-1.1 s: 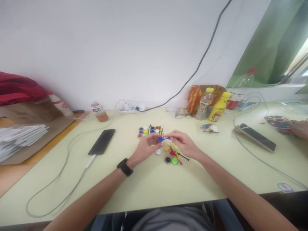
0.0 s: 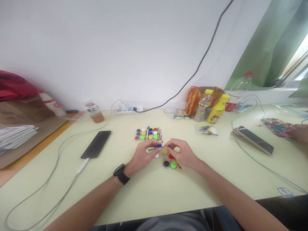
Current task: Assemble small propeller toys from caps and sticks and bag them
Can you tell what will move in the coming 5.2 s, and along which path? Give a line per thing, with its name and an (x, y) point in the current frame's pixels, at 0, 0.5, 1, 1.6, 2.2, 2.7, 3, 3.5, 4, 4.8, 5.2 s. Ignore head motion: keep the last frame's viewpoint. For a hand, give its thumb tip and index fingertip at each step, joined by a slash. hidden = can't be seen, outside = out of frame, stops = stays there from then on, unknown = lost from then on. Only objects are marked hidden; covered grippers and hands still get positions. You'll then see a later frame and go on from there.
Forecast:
blue cap: (159, 146) (160, 146) (162, 148) (161, 144) (158, 140) (161, 141) (162, 143) (163, 145) (178, 137) hidden hidden
blue stick: (154, 149) (153, 148) (163, 147) (161, 145) (158, 139) (160, 140) (161, 142) (165, 146) (177, 133) (191, 140) (190, 138)
left hand: (162, 149)/(163, 145) (162, 149)/(162, 145) (161, 148)/(162, 146) (161, 147)/(160, 143) (157, 142)/(159, 137) (159, 145)/(158, 140) (160, 146)/(160, 142) (162, 148)/(161, 143) (163, 152)/(164, 144) (164, 156)/(167, 152) (164, 156)/(168, 149)
right hand: (166, 148)/(165, 149) (167, 148)/(166, 151) (168, 144)/(166, 143) (178, 138)/(182, 156) (175, 136)/(176, 140) (172, 139)/(172, 141) (168, 145)/(167, 146) (167, 147)/(165, 146) (181, 139)/(181, 140) (192, 142)/(194, 144) (191, 141)/(193, 140)

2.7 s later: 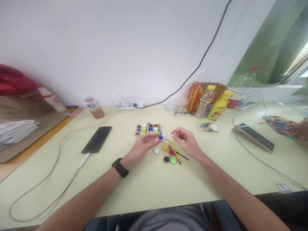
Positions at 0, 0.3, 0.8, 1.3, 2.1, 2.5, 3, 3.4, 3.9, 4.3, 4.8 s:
blue cap: (161, 137) (162, 140) (163, 141) (178, 134) hidden hidden (192, 138) stops
blue stick: (160, 136) (161, 138) (165, 142) (177, 130) (191, 137) (190, 135) (192, 137) stops
red cap: (172, 151) (172, 151) (172, 151) (172, 151) (172, 151) (172, 151) (166, 150) (161, 149) (163, 148) (162, 145) (161, 146)
red stick: (176, 157) (176, 157) (176, 157) (176, 157) (176, 157) (176, 157) (172, 152) (169, 146) (172, 148) (171, 145) (174, 130)
left hand: (159, 141)/(158, 136) (160, 142)/(160, 138) (161, 144)/(161, 140) (163, 148)/(164, 140) (164, 152)/(167, 148) (164, 152)/(167, 146) (169, 163)/(171, 155) (165, 156)/(166, 151) (163, 152)/(170, 149) (162, 147)/(162, 144) (173, 168)/(166, 166)
right hand: (172, 136)/(172, 137) (168, 141)/(167, 142) (167, 143)/(164, 143) (181, 136)/(181, 136) (191, 139)/(194, 140) (191, 137)/(192, 137) (173, 153)/(174, 152) (172, 149)/(175, 150) (172, 144)/(173, 146) (170, 146)/(172, 147) (175, 134)/(177, 136)

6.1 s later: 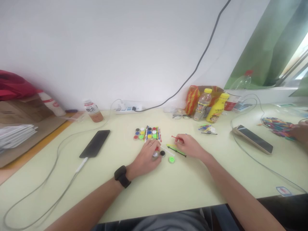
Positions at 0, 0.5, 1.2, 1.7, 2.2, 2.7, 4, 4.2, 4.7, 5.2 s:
red cap: (157, 149) (154, 145) (157, 142) (157, 142) (160, 146) (160, 146) (162, 145) (161, 145) (162, 145) (159, 142)
red stick: (176, 137) (176, 140) (175, 141) (173, 135) (164, 145) (163, 147) (163, 146) (162, 145) (161, 145) (159, 141)
left hand: (158, 157)/(160, 154) (155, 146)/(160, 145) (157, 144)/(160, 141) (160, 147)/(160, 141) (163, 152)/(163, 144) (163, 150)/(164, 147) (161, 148)/(161, 143) (161, 148)/(161, 144) (161, 148)/(160, 143) (157, 143)/(158, 140)
right hand: (176, 144)/(178, 146) (177, 144)/(181, 149) (175, 147)/(175, 147) (176, 138)/(169, 136) (168, 145)/(164, 145) (165, 148)/(165, 150) (169, 143)/(167, 140) (169, 143)/(165, 139) (172, 141)/(179, 153) (173, 138)/(175, 142)

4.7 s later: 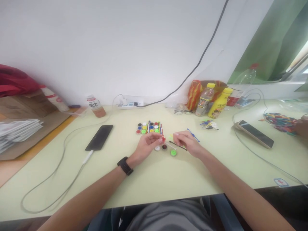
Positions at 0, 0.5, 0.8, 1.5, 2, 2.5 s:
left hand: (163, 141)/(163, 137) (159, 137)/(160, 134) (157, 135)/(159, 132) (161, 139)/(162, 136) stops
right hand: (175, 134)/(181, 146) (175, 132)/(177, 136) (176, 130)/(179, 135) (172, 136)/(173, 138) stops

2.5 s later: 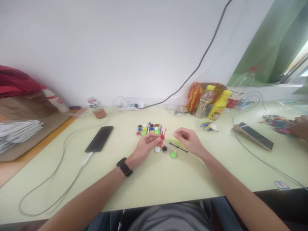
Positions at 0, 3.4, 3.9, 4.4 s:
red cap: (163, 137) (200, 135) stops
red stick: (164, 135) (201, 135) stops

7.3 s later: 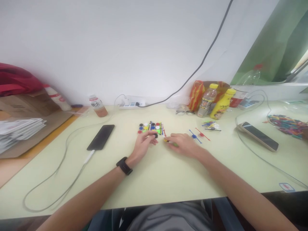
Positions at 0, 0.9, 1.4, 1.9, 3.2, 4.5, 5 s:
black cap: (156, 136) (163, 144) (165, 144) (164, 145) stops
black stick: (170, 142) (168, 137) (163, 142) (164, 143) (165, 144) (162, 148) (162, 148)
left hand: (156, 136)/(158, 134) (166, 149)/(166, 142) (167, 150)/(168, 142) (166, 148)/(168, 143) (168, 149)/(169, 145) (167, 150)/(166, 149) (167, 150)/(165, 149)
right hand: (168, 144)/(164, 141) (173, 137)/(171, 140) (170, 144)/(165, 141) (171, 145)/(166, 147) (170, 147)/(168, 148) (168, 148)/(170, 151) (168, 148)/(170, 151)

